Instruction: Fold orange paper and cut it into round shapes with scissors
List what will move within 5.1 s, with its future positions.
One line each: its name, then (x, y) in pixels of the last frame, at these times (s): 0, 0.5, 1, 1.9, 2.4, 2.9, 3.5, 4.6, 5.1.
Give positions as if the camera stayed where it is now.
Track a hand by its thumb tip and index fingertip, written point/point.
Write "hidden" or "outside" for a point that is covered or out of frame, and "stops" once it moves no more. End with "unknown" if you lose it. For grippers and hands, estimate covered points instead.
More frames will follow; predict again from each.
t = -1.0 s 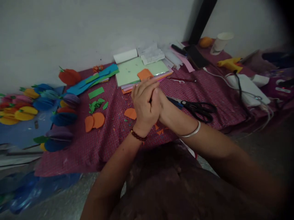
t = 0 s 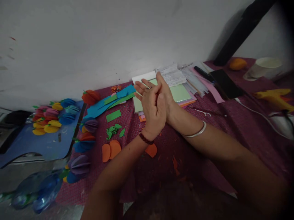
folded orange paper sheets: (164, 100) (164, 101) (164, 101) (162, 101) (164, 101) (170, 100) (169, 102) (169, 94) (175, 99)
small stack of orange paper squares: (164, 102) (164, 102) (163, 102) (162, 103) (165, 102) (171, 102) (170, 104) (171, 103) (158, 108)
left hand: (162, 95)/(165, 83) (134, 76)/(139, 85) (111, 83)/(107, 88) (161, 101)/(159, 90) (165, 100)/(164, 97) (168, 102)/(170, 96) (167, 104)/(167, 98) (171, 103)/(171, 100) (170, 92)/(168, 94)
right hand: (152, 76)/(137, 82) (143, 84)/(139, 90) (172, 100)/(169, 99) (170, 106)/(167, 107) (176, 96)/(175, 95) (178, 97)/(175, 98) (177, 101)/(175, 101) (176, 93)/(176, 92) (182, 100)/(185, 104)

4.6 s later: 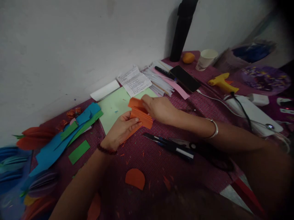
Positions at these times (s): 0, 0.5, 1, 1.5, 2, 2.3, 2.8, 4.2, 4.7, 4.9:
folded orange paper sheets: (138, 105) (147, 115) (165, 178) (156, 167) (152, 180) (144, 175) (149, 168) (146, 174) (131, 177) (145, 176)
small stack of orange paper squares: (142, 119) (131, 125) stops
left hand: (140, 119)/(140, 114) (133, 112)/(134, 110) (161, 187)/(154, 197) (148, 184)/(152, 167) (126, 202)/(137, 184) (146, 191)/(139, 181) (155, 178)/(151, 180) (152, 190)/(144, 190) (139, 184)/(134, 186) (150, 185)/(145, 187)
right hand: (143, 105)/(143, 104) (151, 116)/(155, 118) (172, 175)/(179, 174) (165, 168)/(161, 164) (158, 187)/(160, 171) (148, 178)/(151, 171) (154, 170)/(154, 168) (147, 187)/(147, 176) (155, 157)/(156, 157) (146, 184)/(146, 172)

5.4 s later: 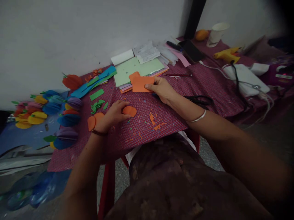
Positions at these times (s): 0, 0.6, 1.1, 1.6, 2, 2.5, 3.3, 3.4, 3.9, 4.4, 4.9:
rounded orange paper template: (130, 111) (139, 97) (138, 102) (139, 102) (139, 102) (137, 102) (136, 100) (136, 98) (134, 96) stops
folded orange paper sheets: (143, 84) (139, 88) (140, 96) (140, 98) (139, 98) (138, 99) (137, 96) (137, 93) (136, 93) (135, 91) (134, 90)
left hand: (130, 116)/(130, 106) (136, 95)/(134, 97) (137, 102)/(134, 102) (137, 101)/(135, 103) (137, 101)/(134, 104) (136, 101)/(133, 94) (136, 104)/(133, 105) (132, 99)/(129, 103) (125, 89)/(129, 101) (139, 96)/(138, 98) (137, 97)/(136, 99)
right hand: (143, 86)/(143, 84) (138, 92)/(139, 91) (141, 101)/(146, 100) (145, 102)/(145, 103) (147, 103)/(145, 102) (143, 101)/(145, 102) (143, 101)/(145, 100) (141, 99)/(143, 98) (141, 99)/(142, 98) (139, 97)/(139, 96) (137, 95)/(140, 99)

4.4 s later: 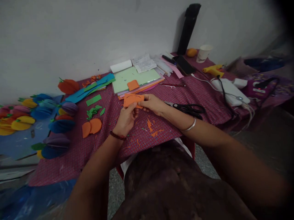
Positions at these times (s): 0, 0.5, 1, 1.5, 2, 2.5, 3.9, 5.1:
black-handled scissors: (185, 109) (185, 109) (185, 109) (183, 109) (184, 110) (192, 105) (157, 118) (154, 117)
rounded orange paper template: (134, 101) (133, 101) (129, 100) (118, 111) (100, 120) (88, 129) (116, 90) (119, 95)
folded orange paper sheets: (134, 98) (133, 97) (129, 97) (117, 107) (98, 116) (86, 123) (114, 82) (115, 88)
left hand: (138, 103)/(136, 105) (136, 103)/(135, 105) (134, 103)/(130, 103) (123, 112)/(120, 114) (107, 118)/(102, 121) (96, 127)/(89, 129) (129, 87)/(127, 91) (129, 93)/(125, 95)
right hand: (138, 104)/(137, 103) (135, 102)/(138, 106) (133, 104)/(136, 106) (184, 113)/(179, 108) (189, 112)/(182, 104) (195, 108)/(186, 100) (162, 132)/(141, 107) (156, 133)/(142, 106)

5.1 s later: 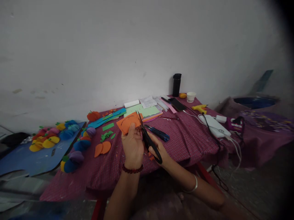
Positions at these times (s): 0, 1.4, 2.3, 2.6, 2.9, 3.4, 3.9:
black-handled scissors: (147, 137) (145, 139) (144, 139) (144, 139) (144, 139) (141, 139) (141, 140)
rounded orange paper template: (129, 124) (126, 124) (125, 128) (125, 127) (124, 126) (117, 125) (119, 129)
folded orange paper sheets: (128, 120) (125, 121) (124, 125) (124, 124) (123, 124) (116, 122) (118, 126)
left hand: (134, 123)/(132, 124) (132, 123)/(128, 124) (130, 128)/(126, 128) (130, 128)/(126, 126) (129, 127)/(124, 124) (123, 126)/(119, 125) (124, 130)/(122, 127)
right hand: (148, 148)/(142, 132) (145, 149)/(142, 135) (148, 150)/(140, 136) (149, 149)/(140, 140) (148, 149)/(141, 139) (144, 149)/(137, 137) (147, 150)/(138, 138)

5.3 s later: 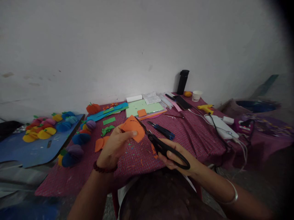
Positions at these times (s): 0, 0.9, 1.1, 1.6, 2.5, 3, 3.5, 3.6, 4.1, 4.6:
black-handled scissors: (158, 144) (160, 147) (160, 147) (165, 149) (173, 153) (172, 153) (175, 154) (175, 154) (179, 154) (181, 152)
rounded orange paper template: (134, 130) (139, 138) (139, 139) (141, 142) (146, 151) (148, 152) (148, 156) (147, 156) (147, 160) (149, 164)
folded orange paper sheets: (133, 126) (138, 134) (138, 136) (140, 139) (147, 148) (148, 150) (149, 153) (149, 154) (148, 158) (150, 162)
left hand: (138, 132)/(132, 134) (144, 141)/(142, 138) (143, 142)/(142, 140) (144, 146)/(145, 141) (150, 155)/(151, 153) (151, 158)/(152, 154) (150, 160)/(152, 160) (150, 162)/(153, 161) (148, 165)/(152, 163) (149, 167)/(151, 166)
right hand: (167, 154)/(152, 144) (170, 157)/(153, 146) (171, 158)/(155, 148) (175, 160)/(158, 149) (183, 166)/(162, 149) (180, 164)/(162, 150) (182, 165)/(165, 150) (182, 166)/(165, 151) (185, 164)/(167, 152) (188, 163)/(169, 152)

